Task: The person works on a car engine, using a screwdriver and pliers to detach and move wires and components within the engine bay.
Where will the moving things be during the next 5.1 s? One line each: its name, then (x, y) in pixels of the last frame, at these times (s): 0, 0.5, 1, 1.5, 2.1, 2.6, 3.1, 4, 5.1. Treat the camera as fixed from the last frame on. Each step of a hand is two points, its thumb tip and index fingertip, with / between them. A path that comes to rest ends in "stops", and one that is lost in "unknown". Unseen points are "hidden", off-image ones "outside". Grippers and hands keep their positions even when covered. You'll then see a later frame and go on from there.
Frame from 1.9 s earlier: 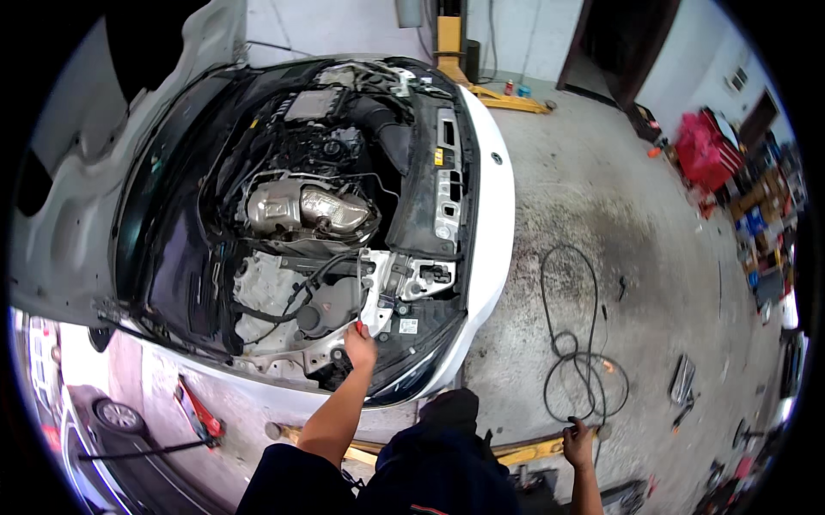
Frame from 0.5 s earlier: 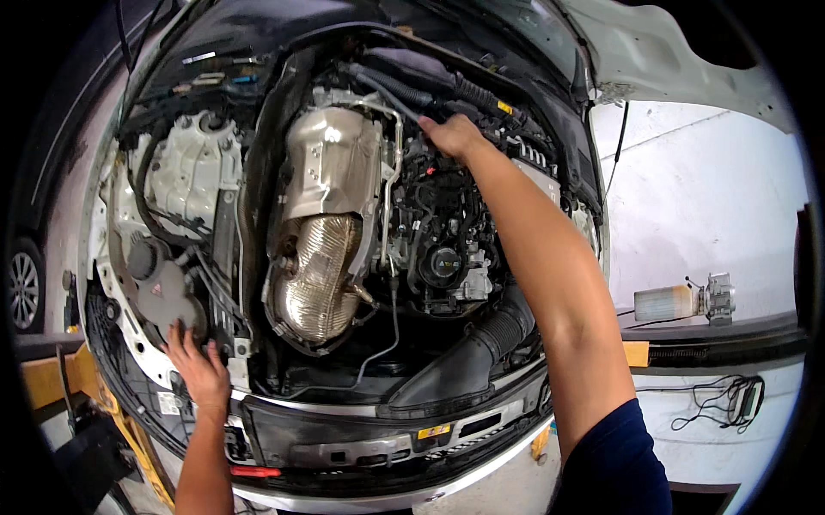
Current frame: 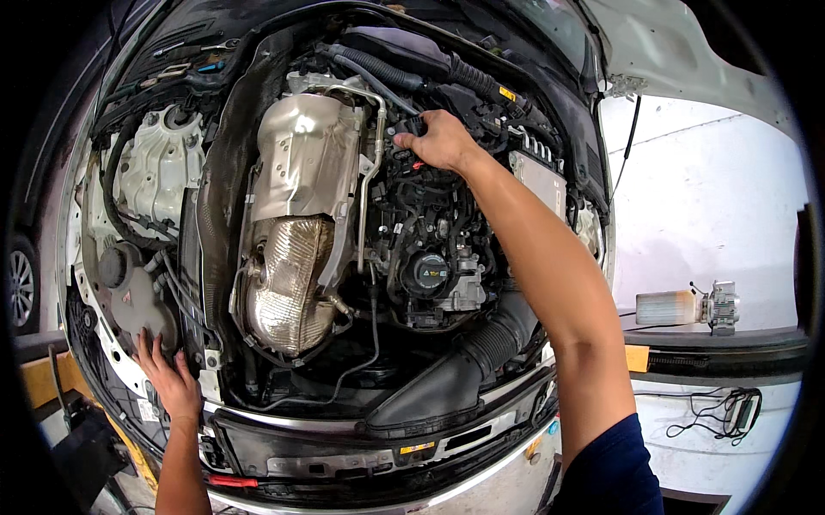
red-handled forked pry tool: (251, 483) (251, 483) (251, 483) (251, 483) (251, 483) (251, 483) (252, 481) (335, 441) (396, 344)
left hand: (173, 353)/(155, 334) (177, 358)/(159, 339) (179, 358)/(160, 338) (181, 359)/(162, 340) (180, 364)/(161, 342) (173, 355)/(154, 334) (280, 482)/(265, 465) (323, 462)/(325, 459) (236, 440)/(230, 425)
right hand: (393, 139)/(423, 132) (399, 134)/(426, 130) (403, 127)/(426, 139) (412, 127)/(427, 133) (403, 118)/(417, 133) (536, 283)/(535, 269) (443, 474)/(465, 461) (435, 482)/(444, 468) (438, 340)/(451, 334)

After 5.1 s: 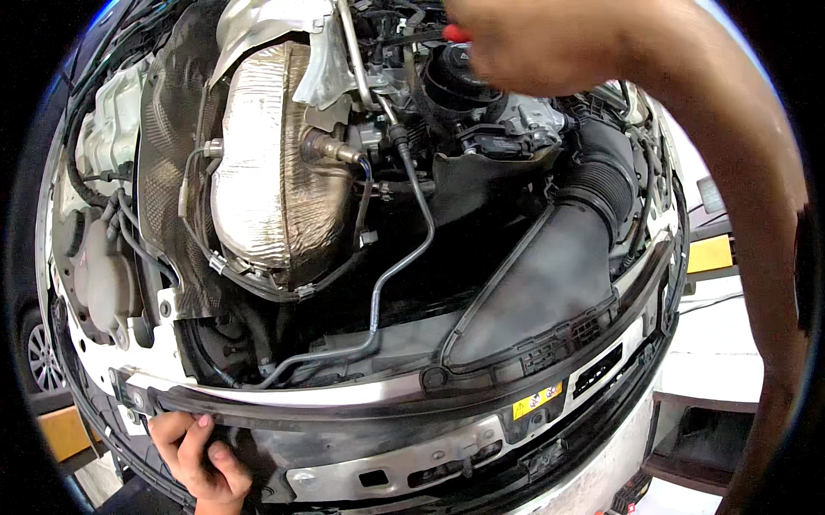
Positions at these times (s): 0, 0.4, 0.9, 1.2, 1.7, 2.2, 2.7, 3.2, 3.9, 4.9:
red-handled forked pry tool: (438, 35) (406, 58) (405, 67) (407, 39) (371, 24) (389, 91) (378, 67) (380, 94) (388, 17) (405, 91)
left hand: (215, 442)/(200, 414) (218, 443)/(208, 420) (226, 443)/(215, 425) (228, 440)/(218, 426) (228, 441)/(220, 428) (221, 442)/(214, 428) (218, 442)/(215, 427) (219, 445)/(214, 428) stops
right hand: (528, 64)/(546, 79) (434, 89)/(446, 91) (437, 90)/(461, 131) (427, 52)/(459, 78) (394, 36)/(418, 56) (391, 109)/(406, 138) (384, 84)/(402, 109) (387, 114)/(407, 137) (439, 28)/(463, 48) (424, 113)/(457, 103)

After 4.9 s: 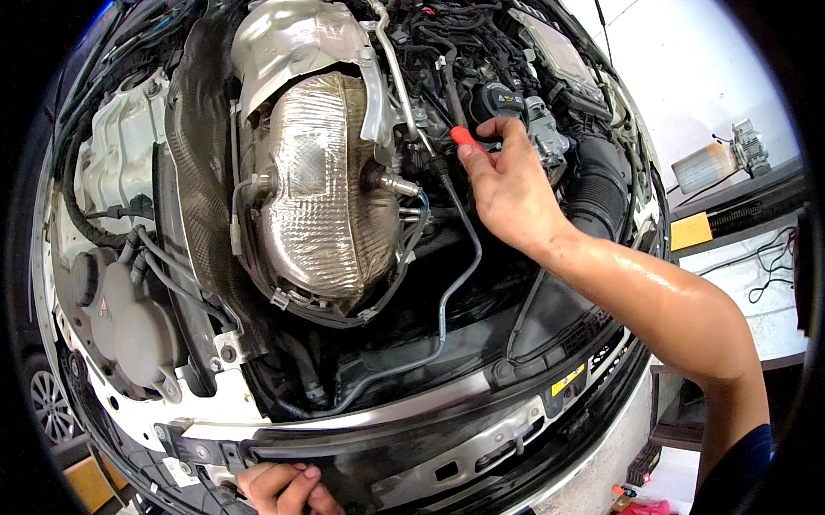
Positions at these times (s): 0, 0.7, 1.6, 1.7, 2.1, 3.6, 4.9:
red-handled forked pry tool: (454, 130) (541, 151) (439, 130) (434, 133) (433, 148) (442, 107) hidden
left hand: (319, 482)/(312, 467) (312, 470)/(311, 462) (315, 481)/(308, 465) (312, 481)/(307, 467) (312, 479)/(305, 466) (85, 318)/(67, 293) (131, 350)/(113, 284)
right hand: (467, 149)/(488, 136) (584, 192)/(574, 170) (452, 156)/(463, 140) (449, 155)/(461, 145) (449, 190)/(455, 160) (462, 127)/(448, 136) unknown

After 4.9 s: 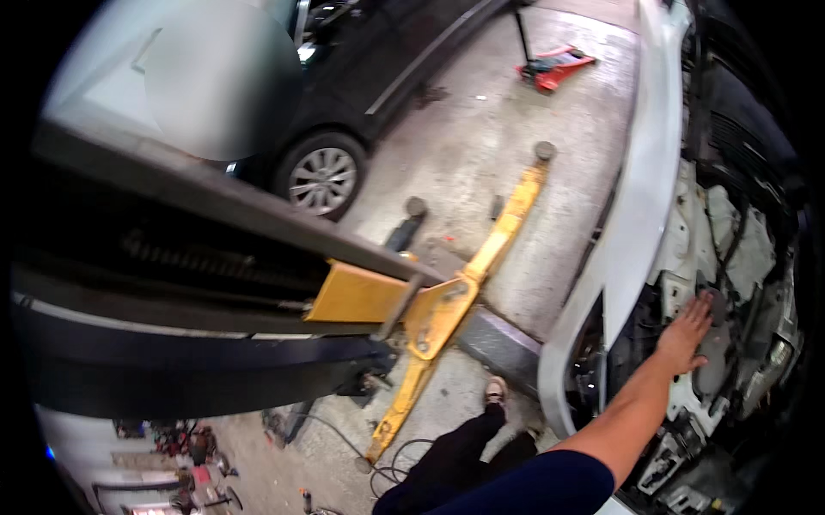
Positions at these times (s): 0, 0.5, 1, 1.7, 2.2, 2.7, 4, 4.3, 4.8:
red-handled forked pry tool: hidden (756, 330) (751, 149) (736, 137) stops
left hand: (701, 364)/(706, 316) (676, 371)/(691, 322) (710, 169)/(723, 157) (757, 183)/(743, 184) unknown

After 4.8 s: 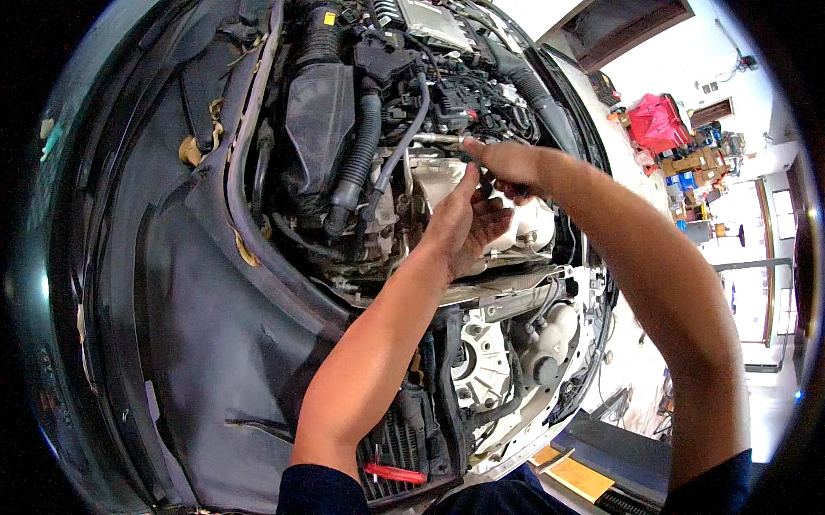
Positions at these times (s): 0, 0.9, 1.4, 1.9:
green-handled hose clamp pliers: (477, 165) (579, 463) (629, 422) (708, 373)
left hand: (475, 168)/(495, 188) (563, 484)/(549, 474) (576, 430)/(570, 428) (684, 418)/(677, 428)
right hand: (458, 144)/(480, 185) (561, 462)/(550, 460) (617, 423)/(614, 422) (697, 400)/(698, 375)

